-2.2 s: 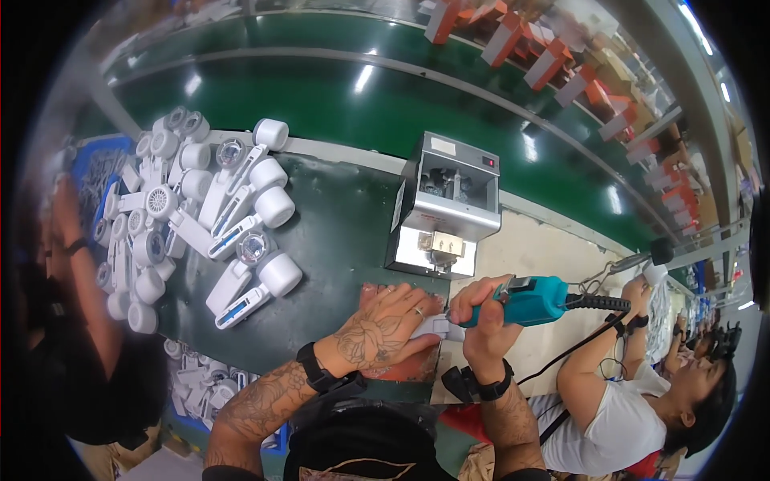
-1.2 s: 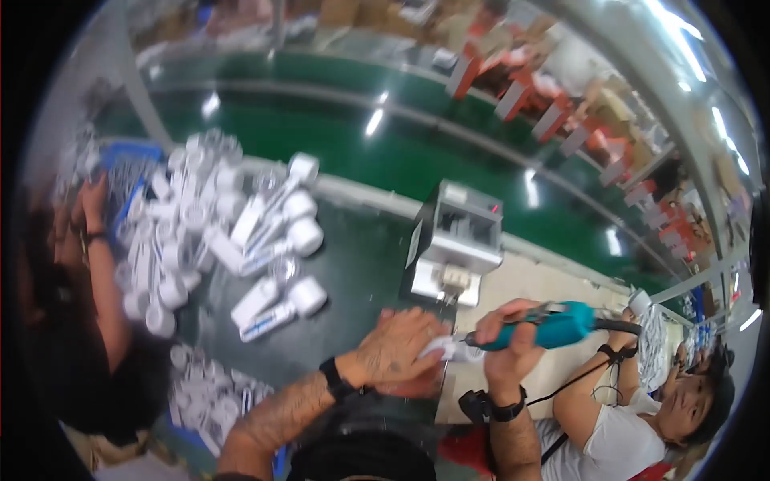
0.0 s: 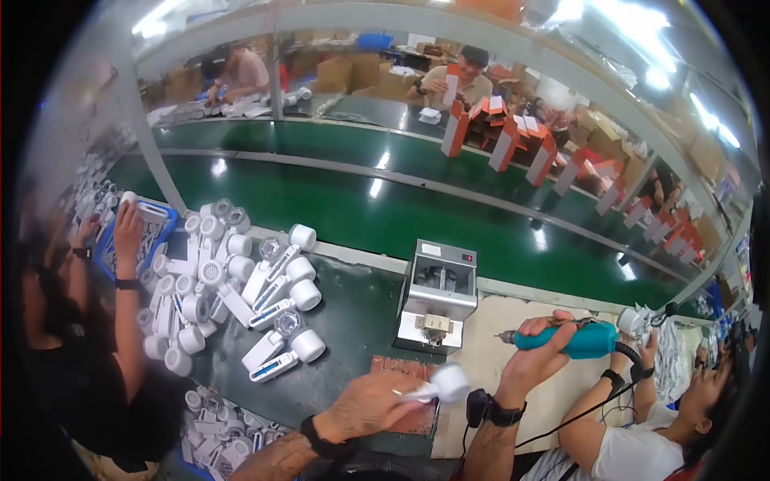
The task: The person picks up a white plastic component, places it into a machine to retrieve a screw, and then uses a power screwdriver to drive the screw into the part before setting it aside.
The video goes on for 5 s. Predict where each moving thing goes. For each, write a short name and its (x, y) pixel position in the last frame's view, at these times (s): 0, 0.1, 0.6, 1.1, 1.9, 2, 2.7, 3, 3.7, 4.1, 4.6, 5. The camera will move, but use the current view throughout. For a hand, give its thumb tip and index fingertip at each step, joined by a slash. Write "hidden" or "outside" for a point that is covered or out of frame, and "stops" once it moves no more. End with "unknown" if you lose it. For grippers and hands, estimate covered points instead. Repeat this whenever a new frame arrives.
teal power screwdriver: (568, 339) (555, 322) (524, 339) (521, 345) (503, 354) (506, 353) stops
white plastic handheld fan: (428, 390) (375, 358) (209, 272) hidden hidden hidden hidden hidden hidden hidden hidden hidden
left hand: (413, 401)/(417, 381) (367, 373)/(362, 351) (213, 271)/(211, 258) (397, 300)/(399, 313) (401, 309)/(398, 318) (401, 309)/(399, 318) (407, 316)/(398, 319) stops
right hand: (571, 324)/(552, 314) (562, 312)/(547, 303) (508, 331)/(510, 315) (499, 337)/(509, 318) (477, 346)/(494, 322) (478, 346)/(490, 322) (477, 342)/(493, 325) (483, 339)/(495, 324) (489, 337)/(506, 321) (485, 341)/(499, 322) stops

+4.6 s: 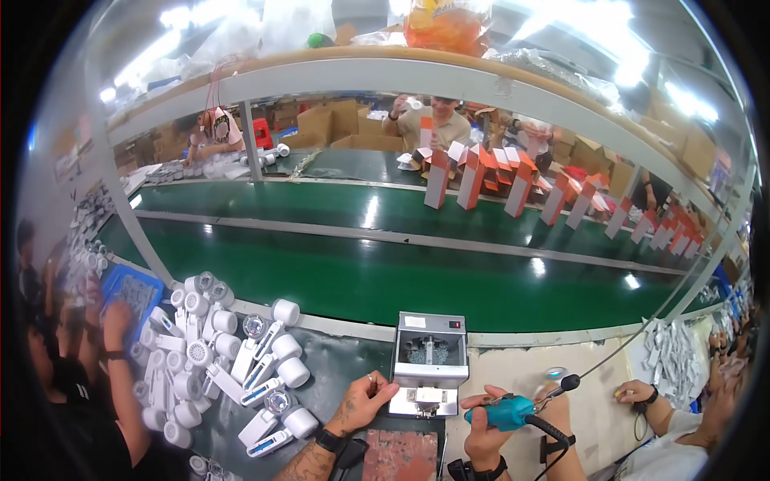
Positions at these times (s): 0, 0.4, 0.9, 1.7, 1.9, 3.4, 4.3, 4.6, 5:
teal power screwdriver: (504, 412) (504, 414) (503, 414) (503, 415) (502, 413) (537, 468) (510, 460) (513, 457) (535, 458)
white plastic handheld fan: (555, 379) (555, 379) (555, 379) (555, 379) (555, 379) (532, 390) (467, 463) (449, 453) (441, 458)
left hand: (395, 387)/(386, 394) (394, 389)/(386, 396) (396, 387)/(387, 397) (396, 388)/(387, 396) (396, 387)/(387, 395) (526, 399)/(510, 377) (451, 464)/(457, 446) (432, 461)/(440, 442) (433, 465)/(435, 447)
right hand: (474, 408)/(492, 388) (475, 408)/(492, 388) (474, 408)/(491, 388) (472, 411)/(488, 389) (470, 409)/(487, 388) (519, 480)/(529, 461) (484, 468)/(485, 456) (483, 462)/(491, 436) (528, 471)/(505, 443)

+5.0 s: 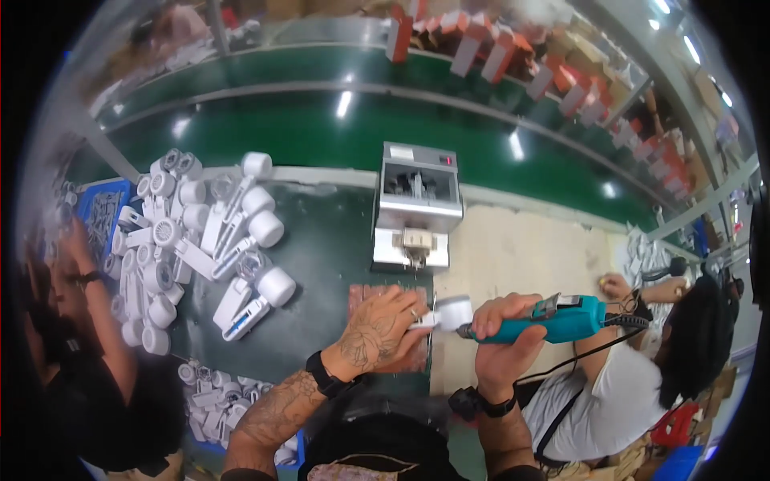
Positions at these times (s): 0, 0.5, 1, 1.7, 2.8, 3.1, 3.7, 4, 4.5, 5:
teal power screwdriver: (544, 321) (465, 221) (493, 267) (482, 266) (495, 288) (489, 296) (568, 256) (556, 251) (508, 260) (484, 251)
white plastic handheld fan: (436, 317) (406, 315) (411, 309) (413, 309) (409, 307) (411, 311) (436, 339) (212, 261) hidden hidden
left hand: (423, 332)/(424, 309) (416, 323)/(411, 297) (416, 323)/(413, 298) (416, 324)/(412, 298) (414, 321)/(417, 294) (414, 326)/(415, 298) (415, 333)/(422, 302) (251, 268)/(242, 246) (185, 277)/(172, 268) (346, 232)/(348, 231)
right hand: (539, 335)/(507, 301) (441, 215)/(433, 214) (473, 271)/(455, 253) (457, 268)/(448, 268) (469, 295)/(454, 277) (451, 297)/(448, 296) (571, 241)/(550, 234) (538, 240)/(531, 238) (486, 253)/(490, 243) (467, 251)/(470, 241)

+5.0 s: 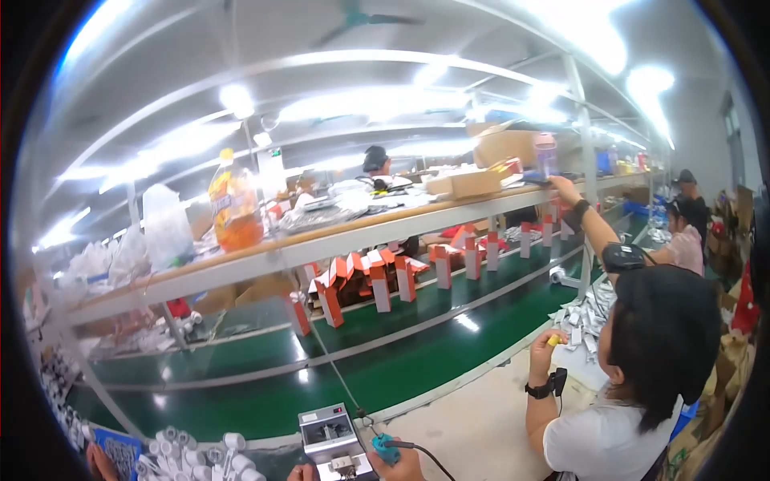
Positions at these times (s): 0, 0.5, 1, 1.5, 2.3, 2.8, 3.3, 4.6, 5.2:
teal power screwdriver: (385, 449) (383, 442) (383, 447) (399, 449) (399, 454) (402, 455) stops
left hand: (308, 470)/(313, 469) (311, 472)/(318, 478) (314, 469)/(317, 471) (310, 465)/(316, 465) (310, 466)/(318, 467) (315, 465)/(323, 469) (320, 464)/(324, 466) (329, 469)/(326, 474) (325, 469)/(322, 474)

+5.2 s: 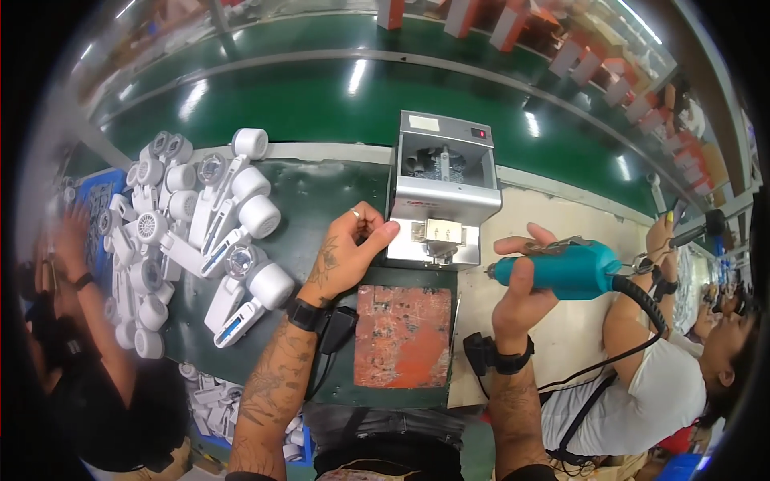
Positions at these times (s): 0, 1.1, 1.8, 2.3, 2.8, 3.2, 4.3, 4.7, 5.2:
teal power screwdriver: (559, 269) (541, 314) (537, 307) stops
left hand: (392, 228)/(381, 234) (395, 229)/(381, 237) (393, 236)/(380, 241) (399, 245)/(381, 245) (390, 238)/(376, 244) (387, 229)/(373, 238) stops
right hand: (524, 259)/(535, 225) (566, 376)/(531, 261) (485, 225)/(479, 243) (489, 238)/(482, 240) (479, 232)/(474, 240) (473, 224)/(467, 234) (468, 223)/(462, 234) (471, 222)/(464, 234) (474, 225)/(469, 233)

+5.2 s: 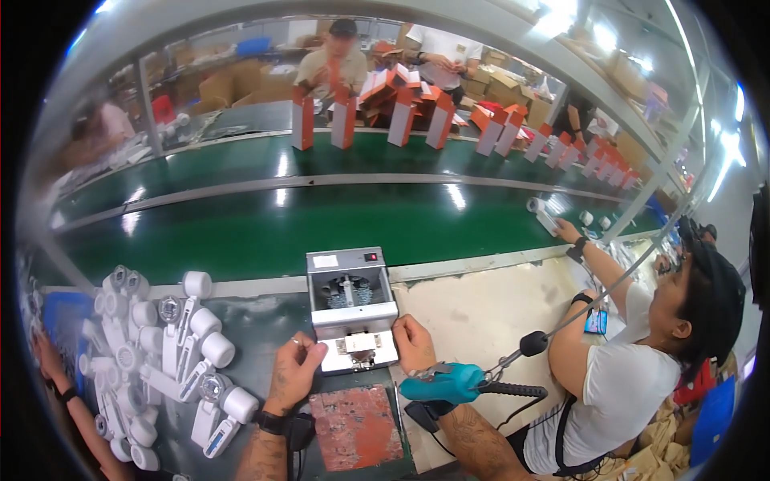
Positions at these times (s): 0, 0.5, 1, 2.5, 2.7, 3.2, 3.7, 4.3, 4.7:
teal power screwdriver: (444, 384) (444, 384) (444, 384) (444, 384) (444, 384) (434, 391) (482, 448) (490, 439) (513, 411)
white plastic handheld fan: (543, 215) (543, 215) (543, 215) (543, 215) (543, 215) (543, 215) (543, 215) (463, 329) (466, 354)
left hand: (322, 348)/(315, 357) (324, 348)/(317, 357) (323, 348)/(317, 358) (318, 340)/(317, 356) (321, 340)/(319, 354) (303, 330)/(302, 347) (471, 344)/(456, 344) (483, 346)/(456, 335) (467, 369)/(457, 356)
right hand: (395, 324)/(393, 332) (396, 320)/(395, 334) (397, 323)/(396, 332) (396, 320)/(395, 333) (399, 320)/(398, 332) (434, 429)/(415, 370) (456, 465)/(463, 433) (459, 459)/(466, 428) (477, 424)/(483, 398)

